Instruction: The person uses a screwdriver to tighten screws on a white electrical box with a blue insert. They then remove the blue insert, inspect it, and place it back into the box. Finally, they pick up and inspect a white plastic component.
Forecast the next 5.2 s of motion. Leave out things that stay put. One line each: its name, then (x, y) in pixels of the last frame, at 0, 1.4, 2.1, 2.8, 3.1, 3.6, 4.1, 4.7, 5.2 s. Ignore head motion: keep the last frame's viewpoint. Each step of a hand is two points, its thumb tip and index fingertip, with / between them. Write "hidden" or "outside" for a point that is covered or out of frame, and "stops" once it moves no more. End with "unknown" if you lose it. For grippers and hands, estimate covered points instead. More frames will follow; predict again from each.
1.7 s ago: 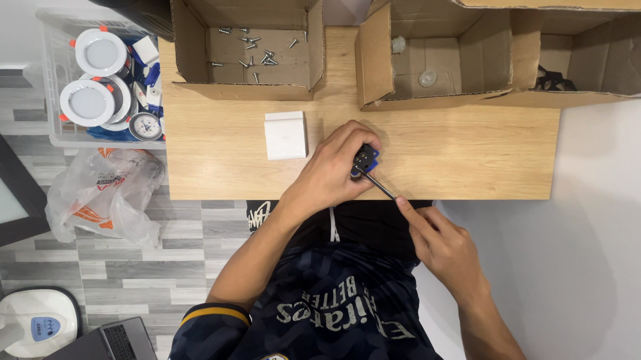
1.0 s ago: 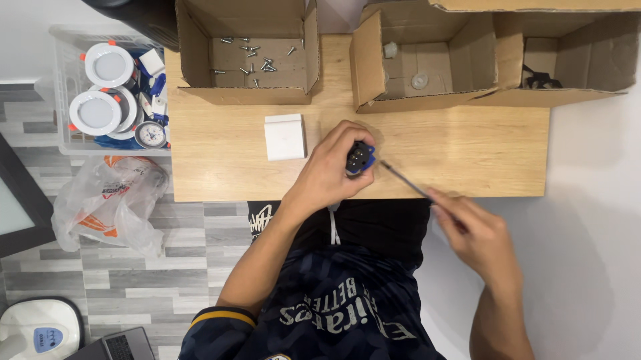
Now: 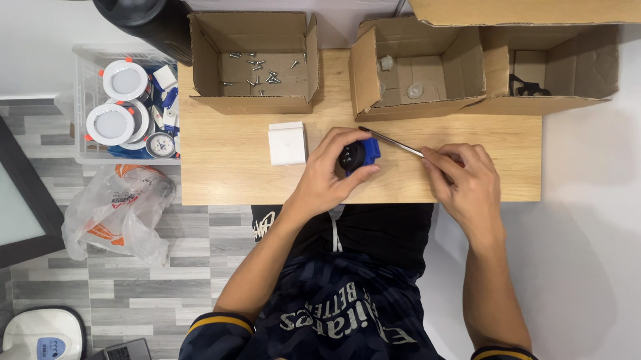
blue and black socket insert with flip lid: (359, 155) (348, 163) (352, 168) (357, 162) stops
left hand: (377, 167)/(368, 133) (321, 137)/(366, 136) (331, 140)/(378, 147) (332, 142)/(384, 159) (339, 141)/(382, 159) stops
right hand: (426, 158)/(425, 154) (345, 180)/(353, 145) (364, 144)/(365, 150) (377, 118)/(379, 148) (377, 118)/(379, 151) (376, 120)/(381, 151) (377, 122)/(380, 149) (375, 130)/(379, 152) (373, 131)/(379, 155)

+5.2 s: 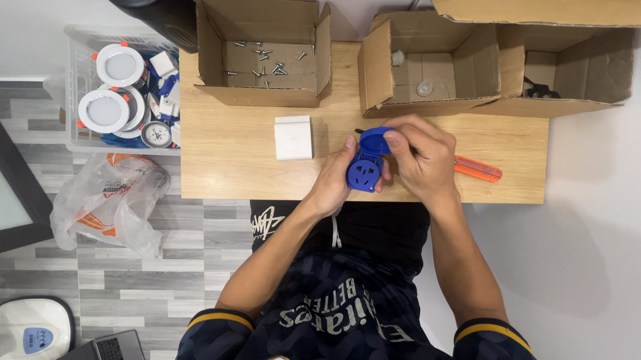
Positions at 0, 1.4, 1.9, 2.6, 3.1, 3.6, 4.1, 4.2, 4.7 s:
blue and black socket insert with flip lid: (368, 161) (363, 167) (363, 167) (363, 165) (372, 158) (376, 163) (381, 159) stops
left hand: (351, 136)/(391, 152) (341, 133)/(381, 145) (346, 133)/(388, 146) (348, 145)/(382, 139) (361, 155)/(383, 125) (392, 183)/(387, 131) (394, 178)/(384, 124) (392, 173)/(376, 132) (360, 156)/(382, 143)
right hand: (387, 128)/(390, 153) (354, 188)/(374, 148) (354, 185)/(374, 148) (355, 185)/(373, 142) (362, 180)/(382, 132) (368, 173)/(387, 134) (385, 168)/(388, 135) (383, 173)/(391, 134) (397, 150)/(385, 135)

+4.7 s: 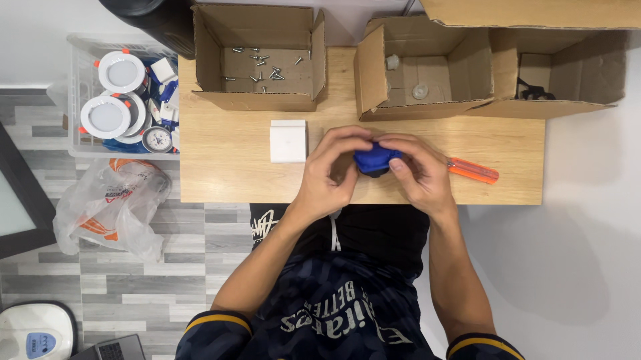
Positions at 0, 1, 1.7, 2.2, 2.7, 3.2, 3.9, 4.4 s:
blue and black socket insert with flip lid: (375, 160) (369, 154) (362, 155) (362, 155) (360, 157) (360, 156) (363, 155) hidden
left hand: (353, 161)/(374, 148) (368, 173)/(371, 130) (376, 171)/(366, 126) (382, 175)/(367, 132) (377, 174)/(359, 138) (377, 174)/(363, 130) (384, 169)/(360, 125) unknown
right hand: (389, 156)/(378, 141) (379, 166)/(391, 142) (379, 165)/(386, 139) (376, 169)/(383, 139) (377, 169)/(384, 142) (378, 168)/(384, 142) (378, 170)/(384, 144) (381, 169)/(383, 149)

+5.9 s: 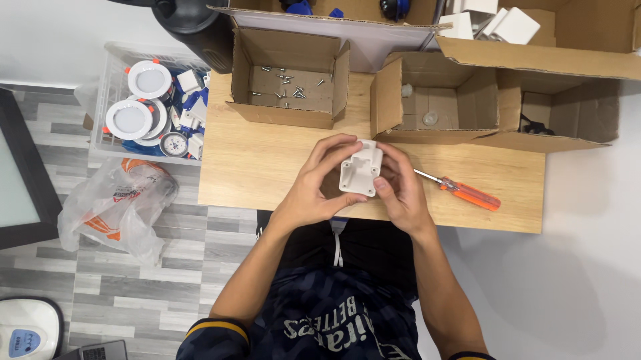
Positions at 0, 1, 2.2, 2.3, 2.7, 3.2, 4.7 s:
left hand: (368, 201)/(361, 144) (361, 184)/(353, 134) (362, 197)/(363, 163) (362, 197)/(362, 156) (362, 192)/(354, 138) (361, 193)/(355, 144) (357, 189)/(350, 139)
right hand: (378, 179)/(376, 143) (356, 192)/(377, 153) (375, 184)/(380, 144) (374, 184)/(380, 144) (373, 188)/(385, 146) (371, 188)/(386, 147) (376, 191)/(388, 148)

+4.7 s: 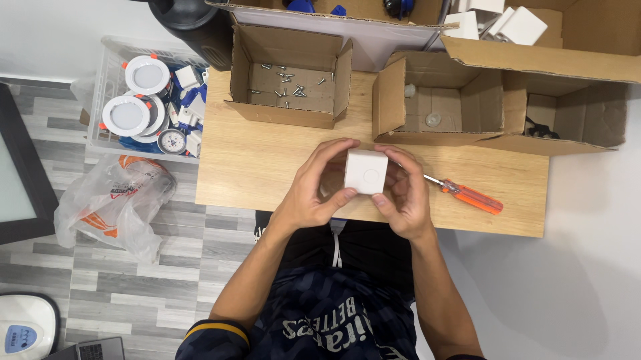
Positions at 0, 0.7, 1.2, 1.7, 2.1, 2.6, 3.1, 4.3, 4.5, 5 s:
left hand: (357, 192)/(352, 141) (359, 191)/(356, 146) (363, 195)/(359, 149) (363, 197)/(358, 149) (361, 194)/(357, 144) (362, 190)/(358, 145) (361, 189)/(361, 148) (354, 196)/(357, 175) (356, 197)/(354, 156) (360, 198)/(360, 150)
right hand: (376, 194)/(390, 149) (377, 195)/(385, 150) (386, 187)/(386, 149) (384, 187)/(387, 146) (379, 192)/(390, 146) (384, 188)/(387, 152) (379, 197)/(389, 154) (386, 192)/(381, 159) (387, 191)/(382, 164) (387, 195)/(392, 166)

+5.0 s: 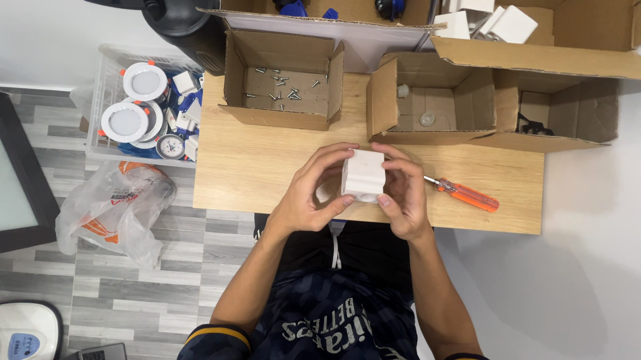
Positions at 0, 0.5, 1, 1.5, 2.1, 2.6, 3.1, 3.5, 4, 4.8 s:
left hand: (354, 198)/(353, 150) (357, 200)/(351, 152) (362, 205)/(345, 158) (363, 206)/(348, 151) (359, 195)/(354, 148) (357, 192)/(351, 150) (343, 182)/(354, 156) (339, 178)/(353, 156) (340, 177)/(341, 145) (343, 180)/(348, 164)
right hand: (382, 195)/(386, 165) (380, 197)/(386, 159) (370, 193)/(372, 154) (372, 189)/(381, 152) (365, 192)/(384, 152) (369, 195)/(383, 144) (364, 197)/(379, 141) (360, 196)/(376, 144) (358, 199)/(376, 149) (356, 202)/(374, 155)

